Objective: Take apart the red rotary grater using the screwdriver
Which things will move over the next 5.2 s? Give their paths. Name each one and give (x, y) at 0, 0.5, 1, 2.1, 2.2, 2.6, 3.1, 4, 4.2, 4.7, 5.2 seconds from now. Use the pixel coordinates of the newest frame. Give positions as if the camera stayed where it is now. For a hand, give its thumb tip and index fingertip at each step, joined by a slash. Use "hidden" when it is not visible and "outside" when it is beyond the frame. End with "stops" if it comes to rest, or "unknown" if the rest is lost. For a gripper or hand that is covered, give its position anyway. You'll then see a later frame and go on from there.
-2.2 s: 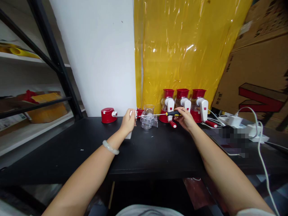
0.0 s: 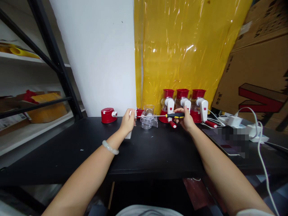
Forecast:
right hand: (183, 106)/(176, 112) (176, 110)/(175, 111) (175, 110)/(175, 112) (176, 111)/(174, 112) (176, 111)/(175, 111) (178, 108)/(175, 112) (176, 110)/(175, 112) (179, 107)/(174, 114) (176, 108)/(174, 114) stops

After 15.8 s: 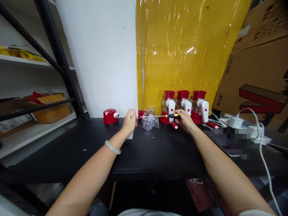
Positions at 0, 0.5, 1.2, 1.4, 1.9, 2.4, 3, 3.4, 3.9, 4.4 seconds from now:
right hand: (175, 111)/(175, 113) (179, 115)/(178, 108) (181, 110)/(179, 109) (180, 107)/(177, 111) (178, 112)/(178, 110) (181, 108)/(178, 111) (177, 114)/(178, 111) (178, 111)/(177, 112) (177, 111)/(177, 112) (178, 113)/(178, 110)

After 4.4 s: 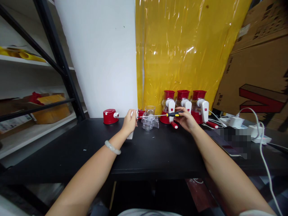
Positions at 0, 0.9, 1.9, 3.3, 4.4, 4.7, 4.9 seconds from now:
right hand: (178, 113)/(178, 109) (178, 115)/(178, 110) (177, 111)/(176, 112) (177, 109)/(177, 113) (180, 107)/(176, 114) (177, 110)/(176, 114) (177, 110)/(177, 113)

